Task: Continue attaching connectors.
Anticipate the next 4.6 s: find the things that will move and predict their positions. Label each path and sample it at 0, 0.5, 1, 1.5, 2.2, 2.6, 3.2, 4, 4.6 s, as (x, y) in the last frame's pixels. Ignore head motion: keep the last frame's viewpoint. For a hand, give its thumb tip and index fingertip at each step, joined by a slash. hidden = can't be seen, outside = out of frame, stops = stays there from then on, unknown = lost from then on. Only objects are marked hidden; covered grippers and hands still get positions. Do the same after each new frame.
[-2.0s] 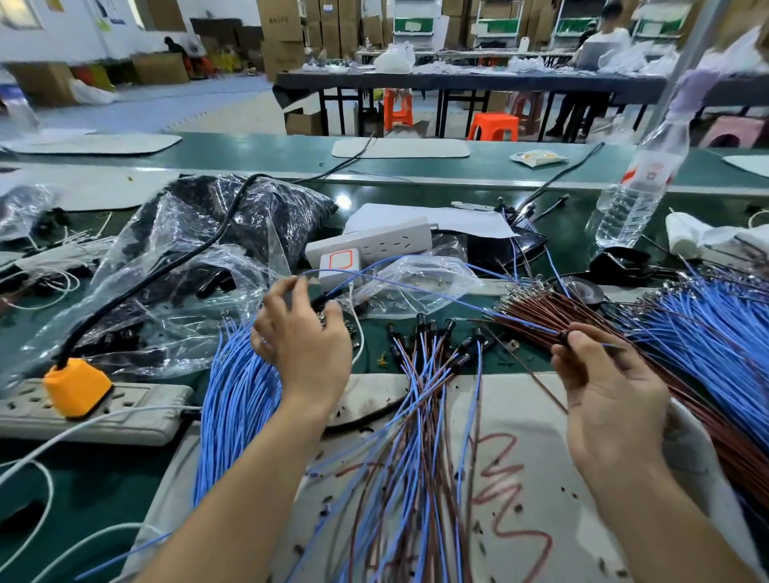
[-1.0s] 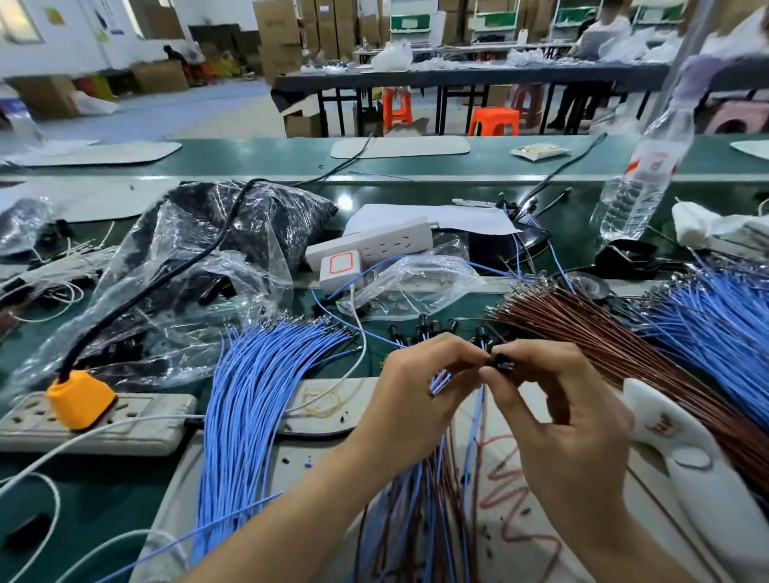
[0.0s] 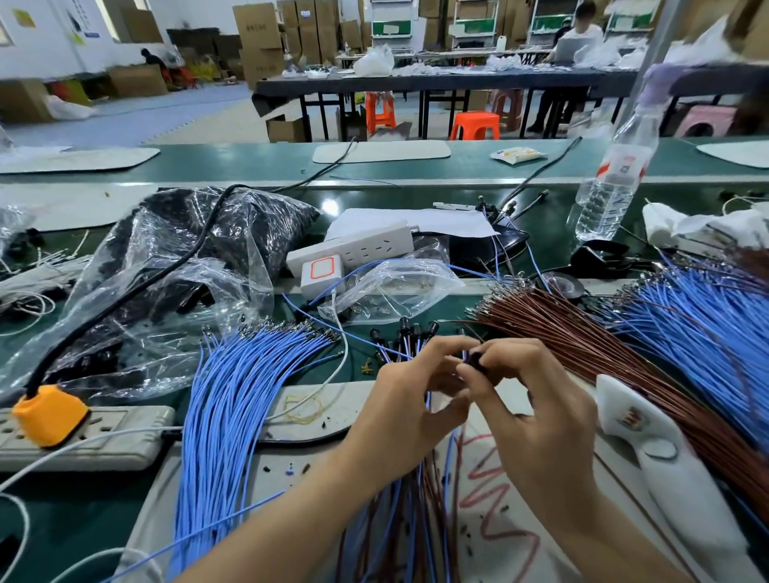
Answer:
black connector housing: (476, 359) (428, 341) (432, 350) (440, 350) (450, 374) (387, 313) (458, 382) stops
blue wire: (356, 337) (350, 335) (356, 336) (355, 331) (373, 326) (317, 322) (364, 343) (361, 349) (356, 350)
brown wire: hidden hidden hidden (473, 349) (465, 368) (421, 331) (547, 350) (601, 314) (611, 311)
left hand: (464, 391)/(476, 354) (444, 346)/(446, 307) (445, 356)/(455, 339) (449, 358)/(461, 327) (453, 384)/(474, 353) (401, 320)/(401, 291) (465, 390)/(479, 372) (465, 397)/(482, 370) (466, 395)/(475, 374)
right hand: (471, 364)/(480, 358) (504, 370)/(507, 308) (530, 354)/(519, 326) (489, 359)/(478, 354) (482, 370)/(464, 362) (468, 374)/(460, 361) (590, 305)/(571, 324) (616, 306)/(601, 320) (618, 305)/(598, 319)

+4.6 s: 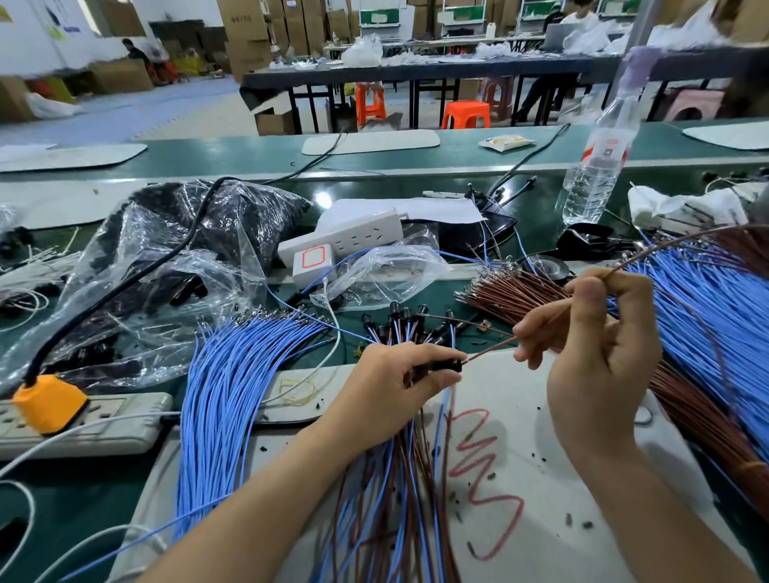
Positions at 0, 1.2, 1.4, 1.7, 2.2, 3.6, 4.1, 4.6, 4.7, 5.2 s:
black connector housing: (446, 365) (445, 360) (442, 350) (409, 318) (339, 292) (320, 285) (369, 300) (428, 319) (420, 314) (421, 321)
blue wire: (348, 333) (339, 332) (337, 334) (350, 444) (370, 351) (361, 335) (376, 348) hidden hidden hidden
brown wire: (589, 284) (561, 278) (513, 296) (413, 274) (396, 420) (517, 455) (496, 472) stops
left hand: (455, 372)/(464, 352) (455, 366)/(462, 347) (451, 359)/(457, 343) (423, 333)/(421, 320) (337, 286)/(351, 274) (312, 288)/(317, 277) (336, 294)/(343, 283) (431, 332)/(430, 279) (419, 326)/(422, 282) (416, 331)/(431, 312)
right hand: (592, 276)/(574, 290) (532, 296)/(520, 311) (460, 323)/(456, 331) (417, 372)/(421, 344) (429, 494)/(441, 502) (477, 350)/(480, 353) (489, 337)/(501, 334) (493, 315)/(478, 283) (495, 314)/(478, 292) (659, 311)/(645, 277)

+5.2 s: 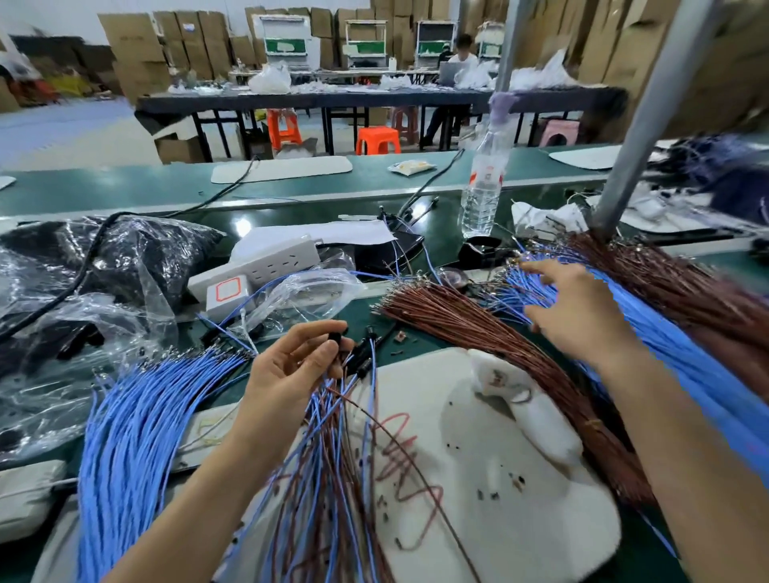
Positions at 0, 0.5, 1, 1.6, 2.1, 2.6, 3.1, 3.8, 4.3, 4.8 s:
black connector housing: (335, 339) (334, 340) (333, 340) (330, 339) (349, 345) (358, 360) (358, 363) (362, 362) (283, 324) (316, 329)
blue wire: hidden hidden hidden hidden hidden (268, 362) (258, 357) (254, 360) (307, 375) (329, 372)
brown wire: hidden hidden hidden (533, 166) (454, 229) (479, 272) (481, 280) (432, 309) (332, 405) (333, 393)
left hand: (332, 348)/(344, 329) (333, 349)/(346, 329) (331, 347)/(343, 329) (330, 347)/(340, 327) (355, 359)/(356, 339) (360, 372)/(371, 347) (361, 371)/(375, 345) (369, 373)/(373, 349) (280, 325)/(288, 318) (313, 334)/(324, 318)
right hand: (532, 305)/(520, 278) (557, 352)/(582, 353) (571, 352)/(593, 341) (531, 178)/(531, 186) (417, 272)/(404, 281) (447, 282)/(433, 288) (437, 290)/(424, 295) (375, 338)/(353, 331) (349, 439)/(342, 420) (349, 406)/(350, 417)

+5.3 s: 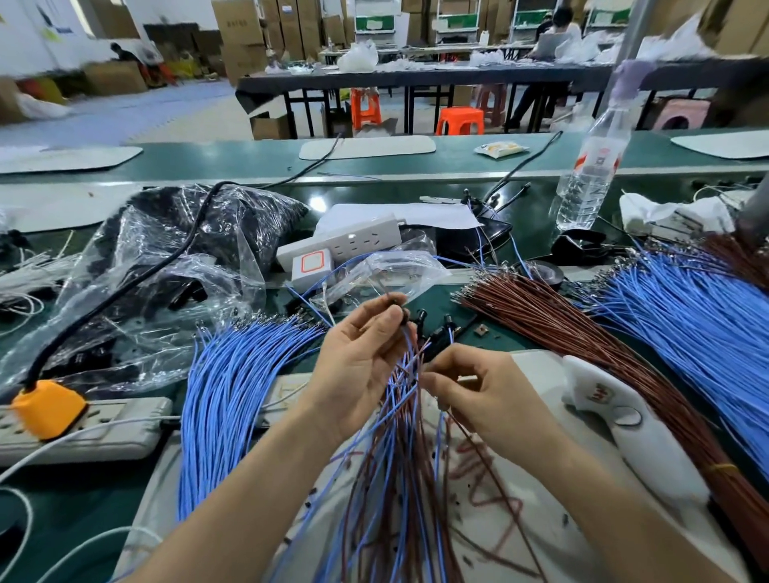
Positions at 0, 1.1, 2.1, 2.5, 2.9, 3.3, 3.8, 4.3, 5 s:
black connector housing: (401, 314) (457, 338) (459, 346) (445, 330) (428, 336) (422, 334) (414, 328) (429, 345) (434, 348)
blue wire: (408, 358) (421, 352) (419, 360) (404, 360) (403, 369) (403, 377) (402, 388) (403, 395) (394, 402)
brown wire: (417, 367) (523, 485) (525, 502) hidden hidden hidden hidden hidden hidden
small metal contact piece: hidden hidden hidden hidden hidden hidden (412, 326) (425, 333) (441, 343)
left hand: (400, 317)/(407, 302) (459, 342)/(462, 311) (457, 355)/(461, 328) (444, 344)/(449, 324) (426, 344)/(436, 327) (419, 337)/(430, 320) (418, 342)/(422, 325) (427, 353)/(442, 334) (430, 342)/(444, 348)
right hand: (418, 373)/(427, 386) (442, 348)/(446, 340) (442, 350)/(441, 349) (439, 357)/(419, 335) (406, 278)/(398, 274) (393, 274)/(383, 272) (417, 329)/(412, 314) (443, 352)/(431, 344) (450, 343)/(436, 336)

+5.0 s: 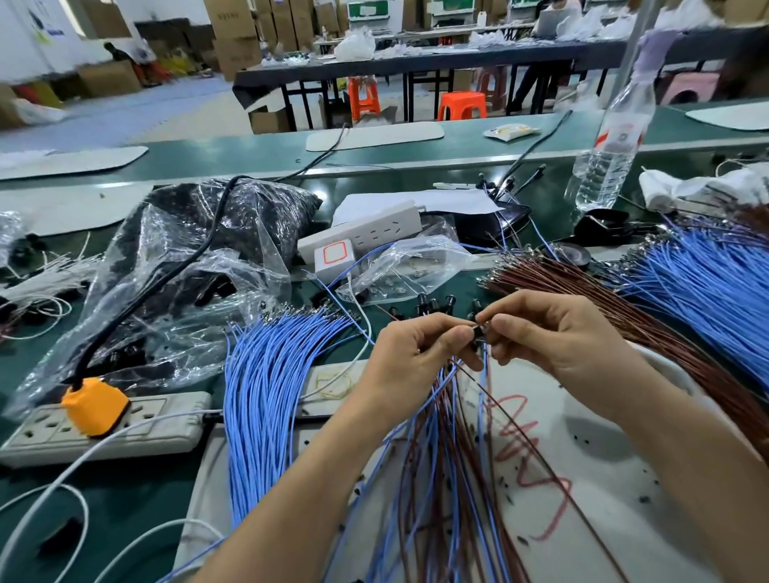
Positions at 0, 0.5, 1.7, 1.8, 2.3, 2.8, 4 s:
black connector housing: (476, 333) (471, 323) (492, 349) (496, 349) (494, 347) (492, 351) (505, 351)
blue wire: (437, 388) (443, 382) (367, 481) (369, 476) (373, 467) hidden hidden
small metal contact piece: (483, 327) (498, 317) (501, 342) (505, 339) (504, 345) (496, 346) (512, 349)
left hand: (470, 327)/(486, 333) (470, 333)/(484, 316) (488, 357)/(498, 351) (494, 359)/(501, 352) (485, 355)/(491, 356) (490, 357)/(493, 359) (498, 356)/(496, 366)
right hand: (494, 326)/(477, 321) (511, 319)/(504, 307) (505, 347)/(505, 349) (510, 343)/(508, 350) (511, 354)/(512, 349) (503, 355)/(504, 356) (519, 346)/(527, 356)

